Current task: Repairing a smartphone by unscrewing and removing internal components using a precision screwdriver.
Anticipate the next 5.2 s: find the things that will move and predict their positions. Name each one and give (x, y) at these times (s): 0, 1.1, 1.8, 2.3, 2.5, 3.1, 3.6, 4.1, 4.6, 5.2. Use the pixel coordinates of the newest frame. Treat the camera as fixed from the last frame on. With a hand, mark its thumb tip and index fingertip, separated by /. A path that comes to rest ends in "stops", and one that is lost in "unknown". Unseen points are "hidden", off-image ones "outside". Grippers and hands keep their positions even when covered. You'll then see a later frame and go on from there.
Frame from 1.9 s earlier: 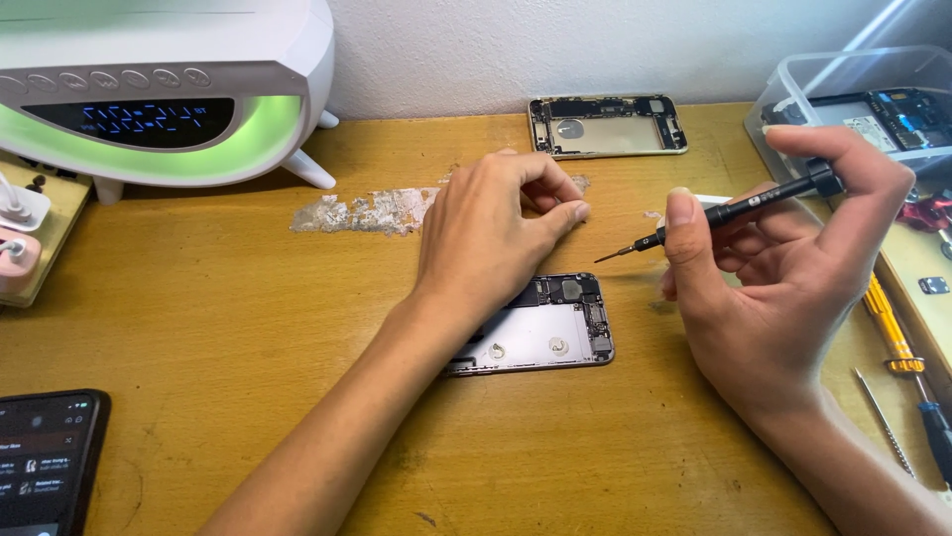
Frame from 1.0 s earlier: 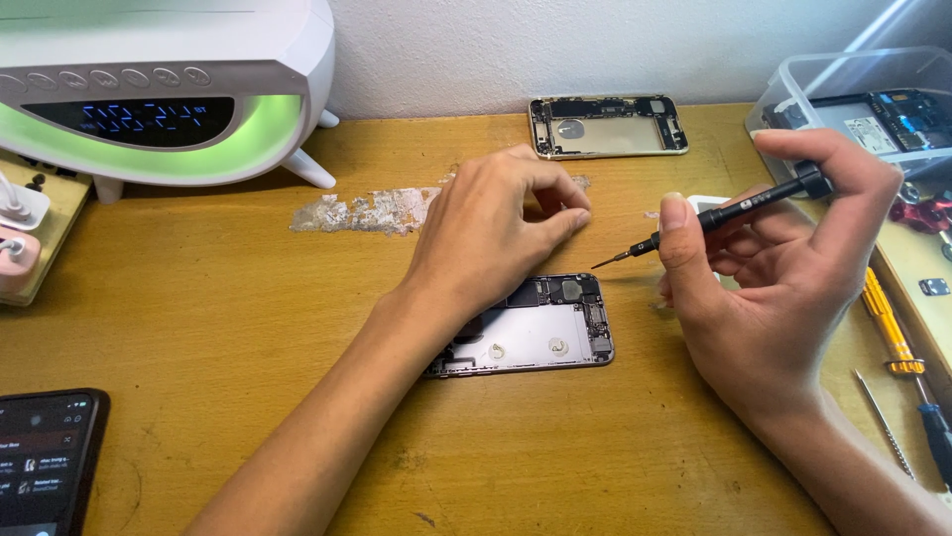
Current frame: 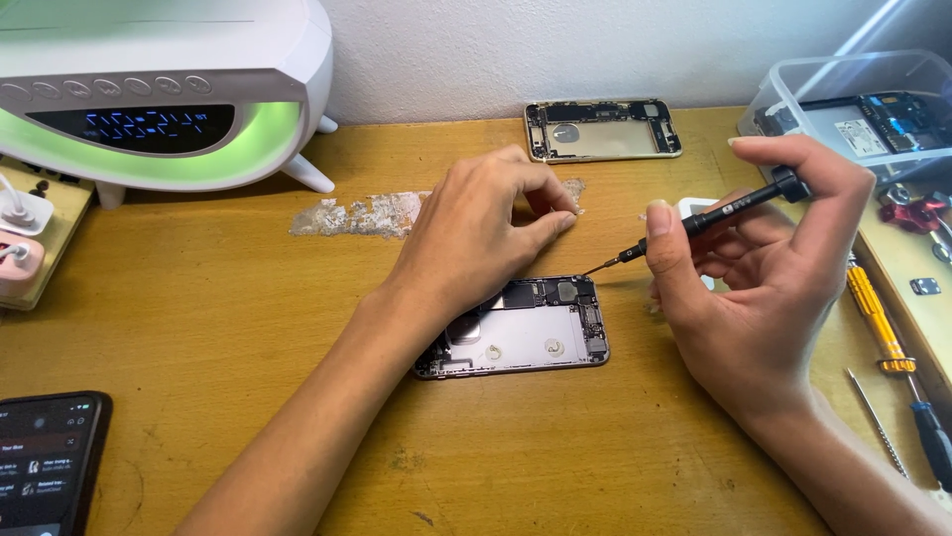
black precision screwdriver: (707, 220) (708, 221) (707, 221) (705, 224) (703, 224) (719, 219) (850, 190) (767, 239) (636, 325) (716, 264)
open silver phone chassis with logic board: (512, 328) (512, 328) (512, 328) (512, 328) (512, 328) (512, 328) (511, 324) (492, 346) (433, 337) (535, 313)
small white plastic stand: (695, 210) (695, 210) (695, 210) (695, 210) (695, 210) (695, 210) (695, 210) (669, 254) (538, 284) (512, 284)
left hand: (569, 219)/(568, 221) (585, 231)/(583, 229) (583, 245)/(610, 237) (555, 239)/(596, 248) (550, 233)/(590, 242) (531, 230)/(559, 218) (483, 339)/(457, 276) (463, 349)/(430, 330) (398, 331)/(367, 338) (495, 313)/(437, 301)
right hand: (655, 205)/(746, 160) (655, 205)/(746, 160) (654, 205)/(744, 162) (653, 206)/(741, 171) (652, 206)/(740, 168) (677, 202)/(763, 156) (751, 198)/(777, 127) (686, 289)/(674, 230) (574, 353)/(537, 253) (647, 269)/(642, 274)

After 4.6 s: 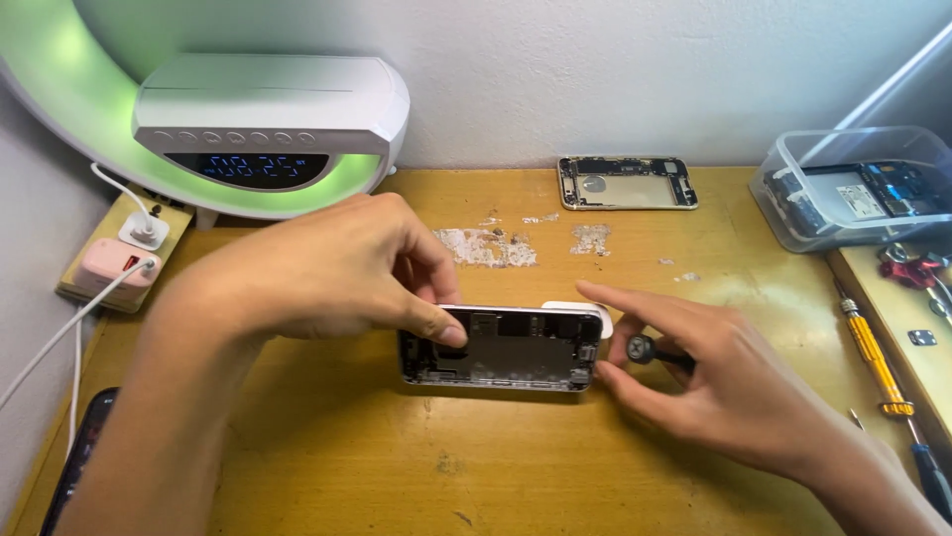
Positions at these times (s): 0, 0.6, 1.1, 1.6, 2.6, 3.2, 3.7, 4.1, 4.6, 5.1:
black precision screwdriver: (659, 354) (729, 305) (733, 266) (721, 319) (661, 336) (649, 336) (651, 330) (655, 328) (702, 307) (731, 285)
open silver phone chassis with logic board: (501, 348) (576, 337) (588, 342) (564, 357) stops
small white plastic stand: (580, 313) (555, 312) stops
left hand: (459, 346)/(434, 350) (538, 336)/(493, 323) (614, 314)/(631, 299) (593, 337)/(627, 316) (591, 332)/(623, 332) (591, 332)/(617, 335) (590, 331)/(615, 335) (590, 333)/(610, 338) (597, 355)/(608, 341) (607, 345)/(606, 345)
right hand: (603, 376)/(574, 287) (669, 307)/(664, 311) (712, 273)/(686, 234) (739, 281)/(754, 225) (654, 303)/(697, 261) (647, 307)/(673, 245) (655, 308)/(665, 240) (670, 299)/(678, 232) (752, 262)/(770, 206) (806, 238)/(819, 193)

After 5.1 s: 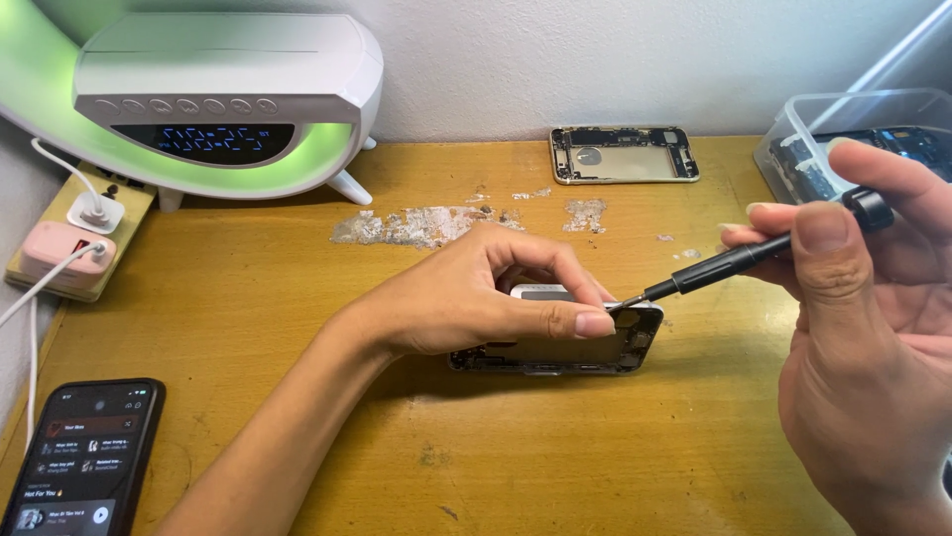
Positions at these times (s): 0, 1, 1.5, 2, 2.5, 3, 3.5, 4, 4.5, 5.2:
black precision screwdriver: (739, 259) (656, 310) (652, 314) (638, 317) (632, 325) (633, 316) (680, 301) (760, 268) (743, 272) (700, 299)
left hand: (603, 327)/(602, 327) (598, 322)/(590, 327) (597, 322)/(590, 327) (596, 320)/(592, 328) (596, 319)/(593, 325) (593, 319)/(592, 324) (597, 326)/(587, 327) (599, 342)/(591, 333) (596, 347)/(588, 331) (593, 308)/(608, 320)
right hand: (827, 203)/(841, 153) (670, 271)/(707, 224) (664, 282)/(697, 227) (640, 289)/(684, 220) (636, 308)/(667, 243) (648, 297)/(662, 224) (699, 267)/(737, 201) (841, 204)/(875, 145) (807, 219)/(850, 178) (728, 252)/(777, 205)

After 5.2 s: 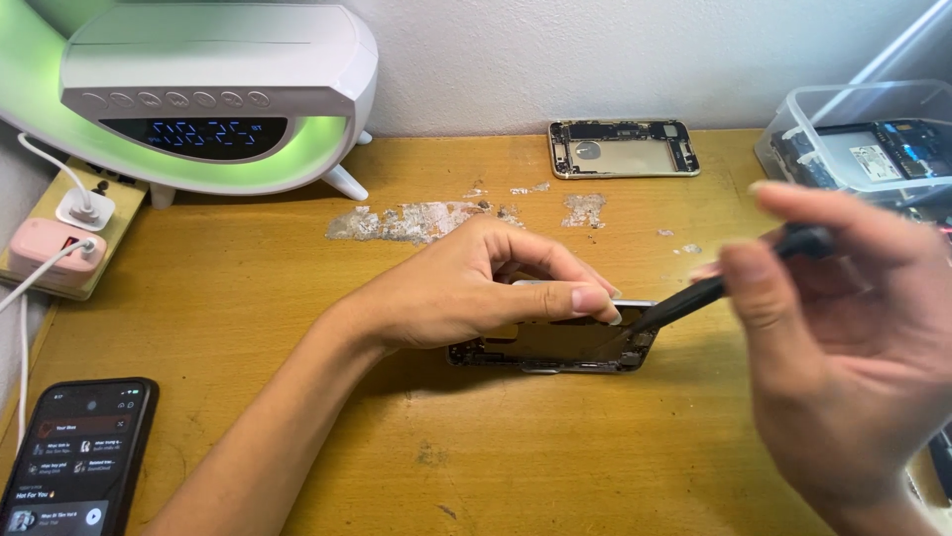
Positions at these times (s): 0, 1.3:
black precision screwdriver: (702, 293) (607, 316)
left hand: (593, 304)/(608, 315) (575, 297)/(569, 306)
right hand: (731, 245)/(781, 197) (626, 281)/(631, 216)

